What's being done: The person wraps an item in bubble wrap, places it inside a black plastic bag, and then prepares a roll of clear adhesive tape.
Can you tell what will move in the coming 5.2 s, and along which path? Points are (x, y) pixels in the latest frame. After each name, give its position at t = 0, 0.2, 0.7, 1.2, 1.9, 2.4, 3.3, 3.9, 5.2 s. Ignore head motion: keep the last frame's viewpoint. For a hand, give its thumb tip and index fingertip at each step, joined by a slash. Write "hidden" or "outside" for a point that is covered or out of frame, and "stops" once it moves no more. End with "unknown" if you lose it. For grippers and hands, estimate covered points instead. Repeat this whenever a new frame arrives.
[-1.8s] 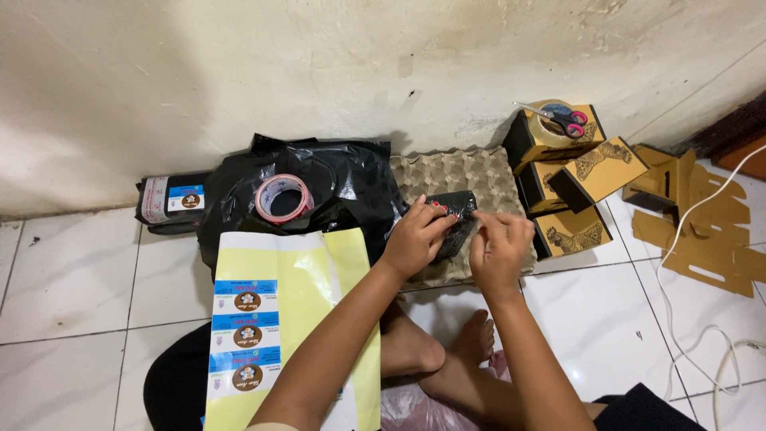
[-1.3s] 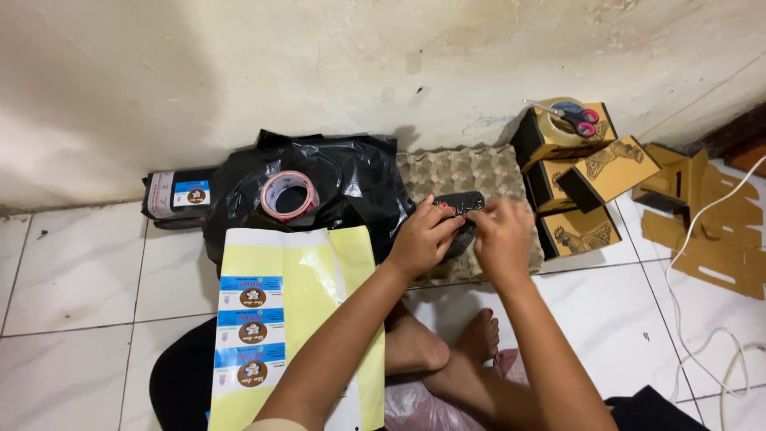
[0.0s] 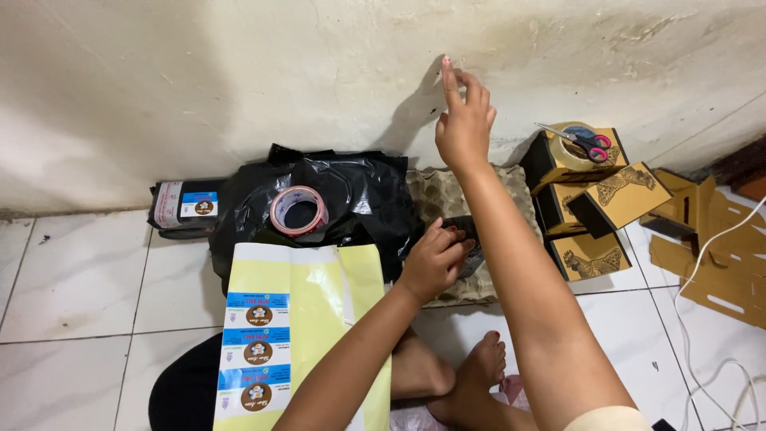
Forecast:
black bubble-wrapped package: (462, 237) (457, 233) (445, 230) (490, 231) stops
left hand: (464, 252)/(472, 244) (463, 249)/(471, 244) (468, 253)/(471, 251) (468, 256)/(467, 256) (468, 258)/(469, 255) (468, 259)/(468, 260) (468, 261)/(464, 265) (466, 261)/(461, 268) (468, 257)/(465, 260)
right hand: (449, 116)/(446, 60) (453, 120)/(435, 71) (437, 129)/(444, 100) (424, 127)/(445, 94) (417, 124)/(445, 97) (423, 129)/(441, 102) (430, 137)/(458, 105) (422, 138)/(435, 111) (423, 146)/(436, 120)

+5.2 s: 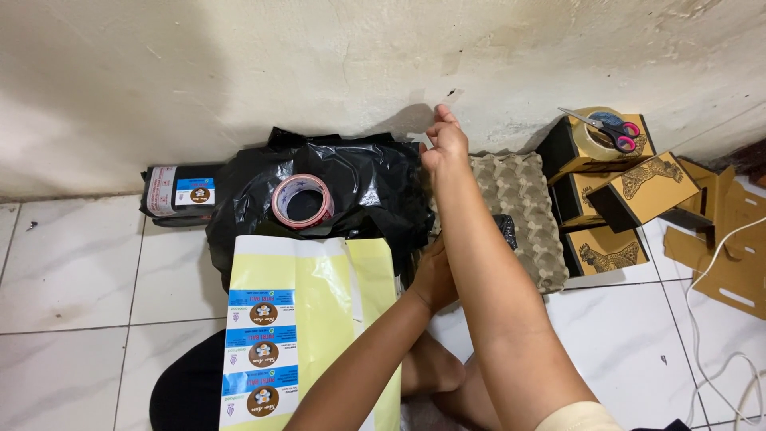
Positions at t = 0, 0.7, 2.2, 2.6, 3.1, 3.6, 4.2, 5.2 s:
black bubble-wrapped package: (503, 230) (495, 229) (479, 233) (477, 233) (477, 232) (476, 231) (468, 228) (482, 230)
piece of clear tape: (454, 97) (454, 97) hidden hidden hidden hidden (450, 95) (453, 112)
left hand: (477, 257)/(474, 260) (475, 256)/(474, 256) (488, 255)/(486, 253) (489, 258)/(489, 256) (489, 257)/(488, 257) (490, 255)/(489, 253) (490, 253)/(485, 256) (489, 253)/(490, 253)
right hand: (428, 134)/(442, 106) (410, 132)/(429, 105) (432, 95)/(415, 92) (433, 102)/(419, 93) (437, 97)/(432, 102) (428, 98)/(418, 92) (441, 105)/(443, 105) (449, 128)/(453, 130)

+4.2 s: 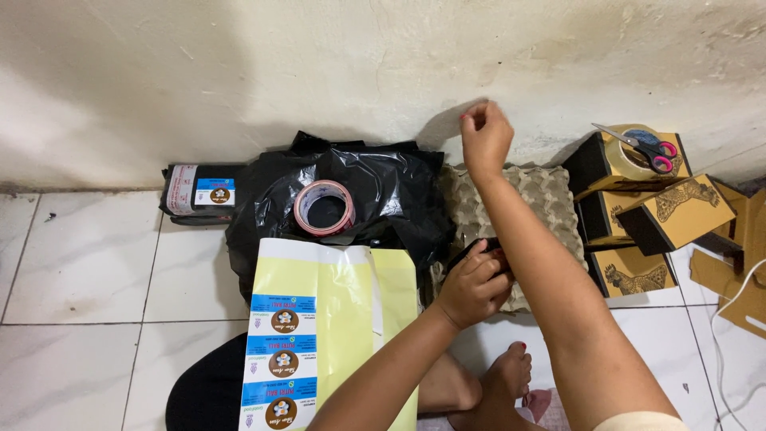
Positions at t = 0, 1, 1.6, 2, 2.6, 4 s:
black bubble-wrapped package: (492, 249) (506, 252) (510, 246) (516, 247) (528, 250) (522, 244)
piece of clear tape: (476, 108) (482, 128) (549, 255) (541, 259) hidden hidden
left hand: (514, 277)/(508, 279) (512, 276)/(514, 276) (505, 261)/(511, 255) (510, 262)/(516, 256) (526, 274)/(527, 268) (513, 262)/(520, 255)
right hand: (467, 118)/(469, 118) (478, 145)/(481, 147) (553, 261)/(555, 254) (544, 273)/(541, 264) (549, 273)/(546, 265) (536, 268)/(532, 270)

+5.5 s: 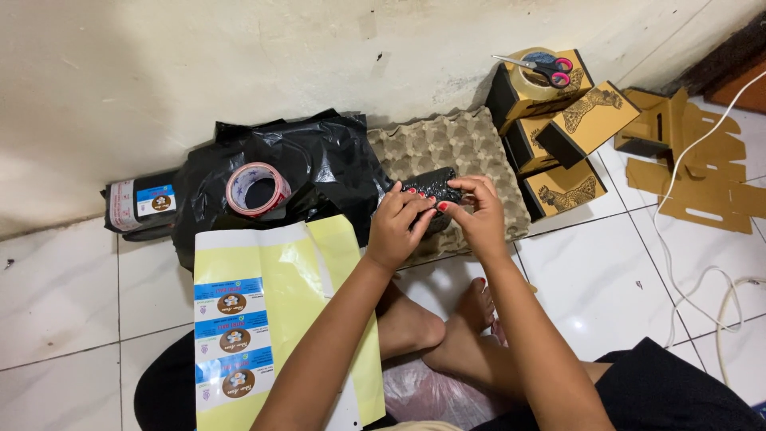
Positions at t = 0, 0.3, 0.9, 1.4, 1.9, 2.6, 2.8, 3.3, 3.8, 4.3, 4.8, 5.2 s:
black bubble-wrapped package: (433, 194) (435, 196) (431, 219) (429, 221) (411, 218) (401, 208) (382, 201) (360, 225) (429, 214) (466, 208) (479, 218) (479, 228)
left hand: (434, 209)/(433, 201) (432, 208)/(432, 200) (423, 212)/(425, 201) (430, 216)/(424, 203) (431, 216)/(422, 209) (431, 222)/(407, 178) (413, 189)/(396, 167) (378, 169)/(378, 161) (408, 225)/(382, 176) (452, 237)/(411, 177) (324, 211)/(306, 188) (280, 204)/(290, 201)
right hand: (440, 203)/(450, 183) (437, 205)/(450, 181) (453, 189)/(448, 181) (437, 208)/(450, 182) (456, 194)/(452, 186) (443, 149)/(455, 169) (440, 121)/(450, 130) (398, 179)/(403, 150) (480, 150)/(474, 163) (498, 169)/(483, 177) (510, 193)/(518, 198) (412, 188)/(422, 174)

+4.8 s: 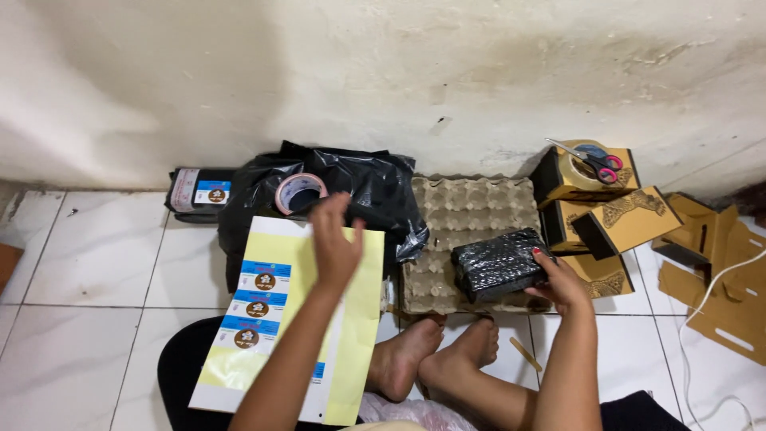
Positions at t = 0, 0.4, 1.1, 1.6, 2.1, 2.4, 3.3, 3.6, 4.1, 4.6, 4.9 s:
black plastic sheet: (347, 192) (347, 192) (342, 190) (434, 151) (514, 199) (553, 228) (508, 220) (498, 236) (492, 244) (498, 201) (472, 213)
red and white tape roll: (300, 195) (311, 191) (321, 186) (292, 154) (303, 189) stops
left hand: (358, 222)/(348, 197) (318, 206)/(327, 205) (341, 185)/(339, 187) (297, 168)/(303, 177) (408, 218)/(377, 171) (477, 240)/(456, 211) (430, 214)/(463, 228) (439, 240)/(435, 233) (426, 231)/(424, 221) (423, 232)/(413, 202) (419, 239)/(398, 227)
right hand: (536, 250)/(542, 257) (443, 222)/(455, 211) (352, 212)/(345, 211) (527, 133)/(521, 117) (613, 220)/(620, 218) (641, 237)/(646, 221) (561, 243)/(559, 242) (557, 245)/(561, 243) (552, 257)/(565, 226) (564, 253)/(581, 223) (539, 254)/(554, 238)

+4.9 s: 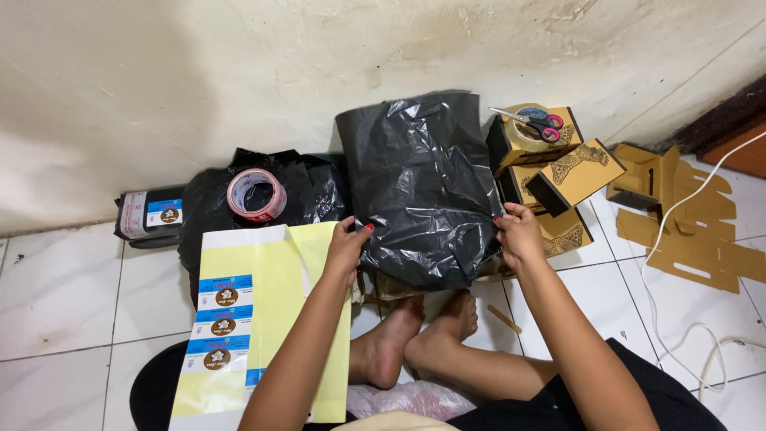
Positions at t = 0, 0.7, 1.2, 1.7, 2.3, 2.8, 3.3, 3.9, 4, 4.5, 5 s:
black bubble-wrapped package: hidden hidden (534, 225) (500, 175) (428, 237) (429, 239) (426, 235) (426, 235) (426, 235) (426, 235) hidden
black plastic sheet: (421, 192) (429, 228) (427, 231) (426, 235) (424, 207) (425, 209) (423, 210) (420, 207) (420, 206) (424, 208) (422, 212)
left hand: (374, 226)/(354, 218) (381, 250)/(352, 233) (385, 270)/(360, 247) (387, 276)/(361, 251) (385, 278)/(364, 250) (387, 292)/(359, 264) (392, 281)/(364, 270) (405, 281)/(375, 242) (395, 272)/(370, 239) (391, 254)/(387, 240) (377, 241)/(378, 235)
right hand: (494, 222)/(507, 204) (500, 227)/(513, 229) (531, 220)/(562, 207) (543, 168)/(531, 164) (456, 232)/(476, 240) (455, 237)/(474, 240) (432, 262)/(455, 248) (468, 250)/(465, 248) (469, 248)/(465, 246) (480, 254)/(482, 246) (473, 225)/(471, 223)

